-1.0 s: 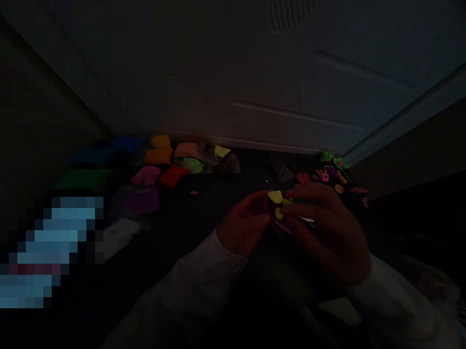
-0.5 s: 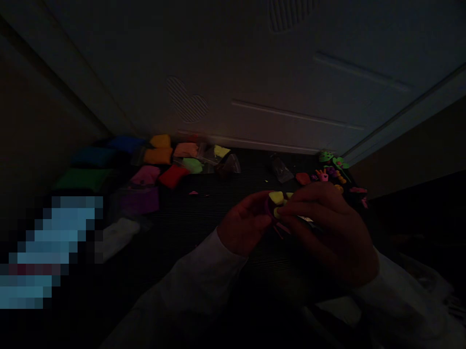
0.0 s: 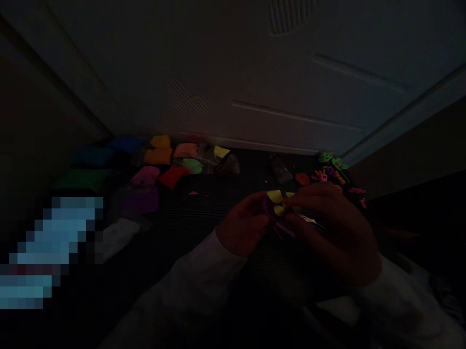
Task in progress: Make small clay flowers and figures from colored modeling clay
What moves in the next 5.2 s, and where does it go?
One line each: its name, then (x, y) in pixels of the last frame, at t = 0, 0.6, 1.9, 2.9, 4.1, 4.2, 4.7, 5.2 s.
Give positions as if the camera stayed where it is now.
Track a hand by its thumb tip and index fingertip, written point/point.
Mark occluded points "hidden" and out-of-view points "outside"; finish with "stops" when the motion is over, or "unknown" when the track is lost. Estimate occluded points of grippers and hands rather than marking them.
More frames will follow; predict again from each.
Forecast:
purple clay piece with yellow petals: (277, 204) (278, 205) (281, 207) (283, 203) (279, 195) stops
left hand: (269, 219)/(268, 195) (271, 221)/(269, 195) (268, 225)/(269, 195) (271, 217)/(269, 192) (271, 208)/(270, 188) stops
right hand: (293, 222)/(285, 203) (294, 223)/(284, 214) (300, 231)/(293, 214) (290, 225)/(284, 211) (284, 216)/(280, 208) (284, 215)/(279, 207) (303, 215)/(297, 196) (297, 215)/(289, 197)

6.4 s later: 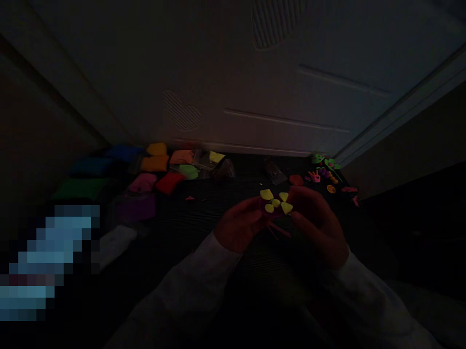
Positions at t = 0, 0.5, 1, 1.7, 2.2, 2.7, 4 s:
purple clay piece with yellow petals: (276, 203) (278, 206) (279, 211) (279, 214) (276, 210) (276, 209) (271, 199)
left hand: (261, 212)/(264, 197) (263, 214)/(266, 199) (266, 215)/(269, 202) (269, 218)/(271, 206) (265, 215)/(266, 205) (264, 214)/(266, 204) (264, 211)/(261, 197)
right hand: (293, 217)/(294, 189) (282, 224)/(289, 191) (281, 230)/(297, 185) (281, 230)/(275, 188) (311, 177)/(308, 173) unknown

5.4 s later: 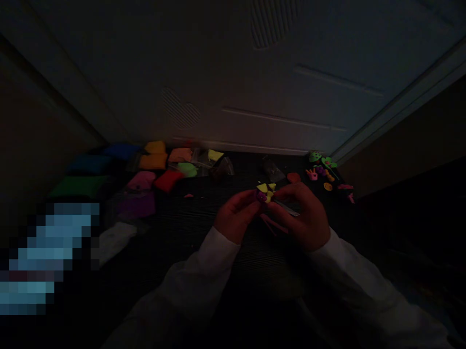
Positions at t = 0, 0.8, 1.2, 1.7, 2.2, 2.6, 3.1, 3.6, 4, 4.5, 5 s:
purple clay piece with yellow petals: (266, 193) (273, 201) (275, 207) (275, 208) (279, 208) (280, 210) (300, 172) (301, 155) (290, 178) (277, 205) (274, 207)
small purple and pink charm: (261, 196) (268, 202) (271, 206) (269, 206) (267, 205) (270, 208) (293, 167) (288, 171) (285, 174) (271, 196) (269, 197)
left hand: (260, 203)/(256, 191) (265, 210)/(264, 199) (267, 214)/(267, 202) (268, 213)/(268, 202) (267, 212)/(268, 201) (268, 214)/(269, 203) (265, 210)/(267, 203) (261, 206)/(263, 201) (262, 208)/(263, 198) (265, 212)/(266, 198) (261, 210)/(265, 199)
right hand: (273, 206)/(276, 197) (287, 208)/(277, 191) (285, 203)/(276, 196) (283, 203)/(277, 197) (286, 221)/(280, 184) (281, 225)/(272, 184) (297, 181)/(294, 154) (299, 163)/(298, 145) (292, 189)/(283, 159) (281, 221)/(268, 181) (288, 203)/(274, 180)

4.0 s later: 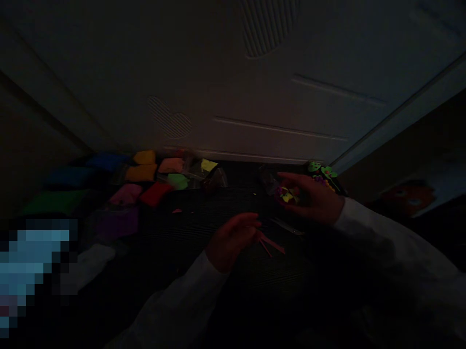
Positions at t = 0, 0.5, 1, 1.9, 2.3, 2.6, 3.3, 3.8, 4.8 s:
purple clay piece with yellow petals: (288, 195) (273, 229) (269, 232) (267, 226) (268, 225) (267, 225) stops
small purple and pink charm: (282, 190) (266, 215) (265, 215) (237, 177) stops
right hand: (289, 207)/(280, 174) (276, 248)/(262, 204) (284, 229)/(269, 202) (278, 227)/(268, 216) (277, 227)/(268, 211) (278, 226)/(269, 205) (277, 227)/(268, 208) (275, 226)/(266, 207) (273, 229)/(265, 213)

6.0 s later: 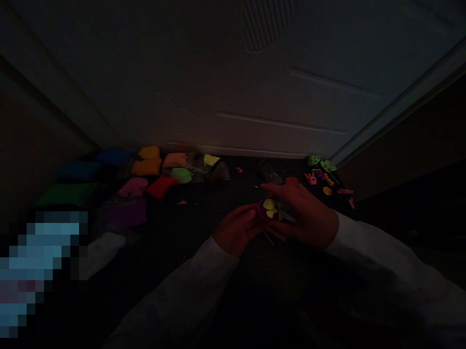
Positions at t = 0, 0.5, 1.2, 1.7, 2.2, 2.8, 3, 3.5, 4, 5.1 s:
purple clay piece with yellow petals: (269, 210) (304, 163) (301, 164) (303, 164) (298, 164) (299, 164) (300, 164) hidden hidden (307, 166)
right hand: (275, 221)/(263, 187) (302, 172)/(297, 146) (301, 170)/(297, 152) (304, 167)/(304, 163) (302, 168)/(301, 168) (302, 166)/(303, 166) (303, 164)/(304, 163) (295, 158)/(295, 158) (293, 158)/(292, 159) (305, 155)/(305, 152)

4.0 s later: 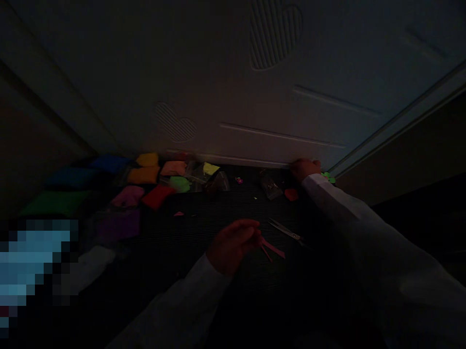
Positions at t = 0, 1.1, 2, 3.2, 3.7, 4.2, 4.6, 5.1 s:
right hand: (293, 169)/(292, 170) (305, 167)/(305, 163) unknown

